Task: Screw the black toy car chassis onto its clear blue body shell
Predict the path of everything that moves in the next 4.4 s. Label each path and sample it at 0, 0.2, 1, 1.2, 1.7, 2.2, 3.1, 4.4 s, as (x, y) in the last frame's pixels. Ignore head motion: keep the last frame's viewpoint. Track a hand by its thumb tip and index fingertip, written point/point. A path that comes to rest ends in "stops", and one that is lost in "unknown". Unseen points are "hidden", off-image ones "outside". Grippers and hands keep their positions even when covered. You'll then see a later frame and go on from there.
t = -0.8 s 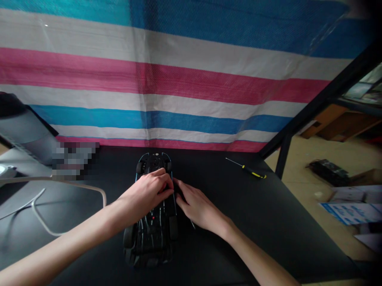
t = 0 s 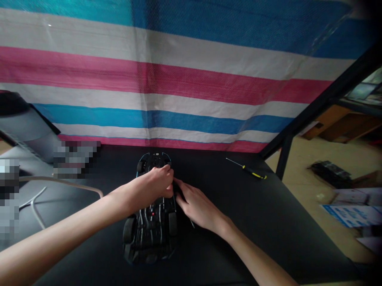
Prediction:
black toy car chassis: (152, 214) (151, 212) (152, 213) (152, 216) (153, 210) (154, 207) (164, 208) (162, 208)
clear blue car body shell: hidden hidden hidden hidden hidden (132, 209) (144, 210) (142, 208)
black-handled screwdriver: (192, 222) (192, 222) (192, 222) (195, 190) (204, 187) (166, 172) (137, 170) (133, 174)
left hand: (160, 186)/(164, 190) (163, 183)/(168, 186) (174, 181)/(172, 183) (183, 183)/(180, 183) (173, 171)/(174, 171) (141, 174)/(144, 153) (146, 177)/(145, 156) (146, 177)/(146, 159)
right hand: (176, 194)/(169, 179) (176, 194)/(169, 179) (178, 191)/(173, 179) (188, 179)/(180, 171) (194, 170)/(191, 174) (172, 163)/(172, 168) (137, 174)/(139, 175) (139, 173)/(137, 172)

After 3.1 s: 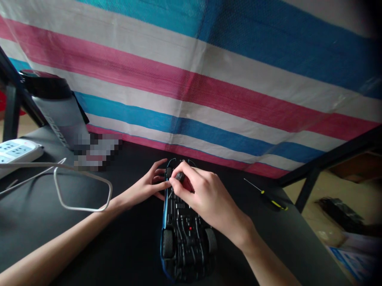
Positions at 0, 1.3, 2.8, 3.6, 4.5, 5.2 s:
right hand: (173, 180)/(173, 182) (174, 180)/(172, 178) (175, 178)/(173, 179) (171, 180)/(168, 180) (175, 179)/(169, 172) (172, 182)/(171, 183)

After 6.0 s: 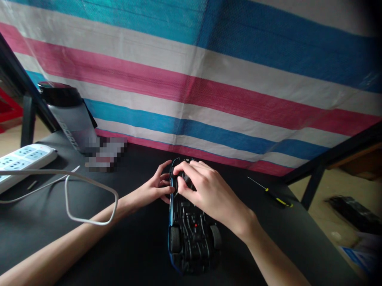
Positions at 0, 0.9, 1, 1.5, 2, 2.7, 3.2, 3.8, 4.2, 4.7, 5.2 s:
black-handled screwdriver: (184, 180) (181, 181) (182, 182) (184, 181) (183, 182) (184, 181) (182, 182) (182, 182) (184, 180) (184, 181) (190, 186)
right hand: (179, 179)/(177, 179) (175, 184)/(175, 184) (177, 182)/(175, 182) (179, 182)/(174, 178) (178, 183)/(175, 179) (178, 183)/(172, 179) (177, 182)/(174, 178) (178, 184)/(175, 183) (180, 181)/(174, 178) (183, 184)/(175, 177) (188, 189)/(177, 190)

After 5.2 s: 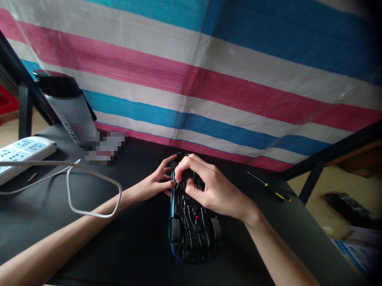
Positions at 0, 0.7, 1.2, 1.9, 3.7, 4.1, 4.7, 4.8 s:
black toy car chassis: (192, 211) (193, 208) (192, 202) (192, 202) (192, 202) (192, 202) (192, 204) (193, 206)
black-handled screwdriver: (193, 179) (199, 172) (223, 192) (223, 199) stops
right hand: (190, 183)/(179, 183) (192, 179)/(180, 175) (220, 173)/(217, 169) (215, 183)/(212, 176) unknown

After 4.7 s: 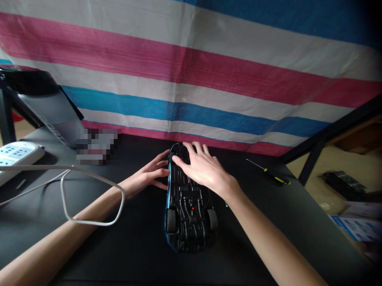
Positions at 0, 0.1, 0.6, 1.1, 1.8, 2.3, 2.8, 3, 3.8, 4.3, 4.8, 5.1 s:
black toy car chassis: (189, 197) (190, 198) (192, 199) (190, 207) (216, 197) (224, 191) (222, 190) (221, 192) stops
clear blue car body shell: (168, 195) (169, 197) (170, 199) (170, 205) (182, 204) (178, 198) (179, 193) (179, 191) (180, 188) (180, 191) (180, 194) (180, 195)
left hand: (170, 171)/(171, 150) (171, 173)/(172, 150) (173, 176)/(171, 150) (174, 176)/(170, 152) (172, 176)/(167, 153) (168, 169)/(165, 149) (168, 166)/(165, 147) (168, 165)/(165, 146) (170, 164)/(166, 147) stops
right hand: (176, 156)/(184, 144) (171, 155)/(181, 143) (171, 154)/(181, 142) (167, 183)/(176, 152) (210, 168)/(205, 152) (237, 172)/(231, 165) (232, 173)/(224, 164) stops

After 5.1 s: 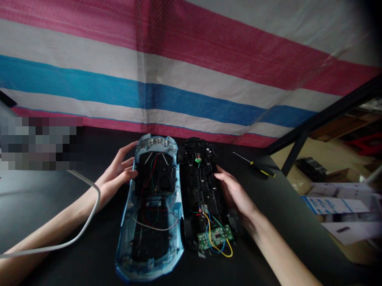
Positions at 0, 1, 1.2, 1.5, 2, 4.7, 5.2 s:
clear blue car body shell: (153, 205) (152, 206) (153, 206) (152, 206) (152, 206) (142, 213) (142, 213)

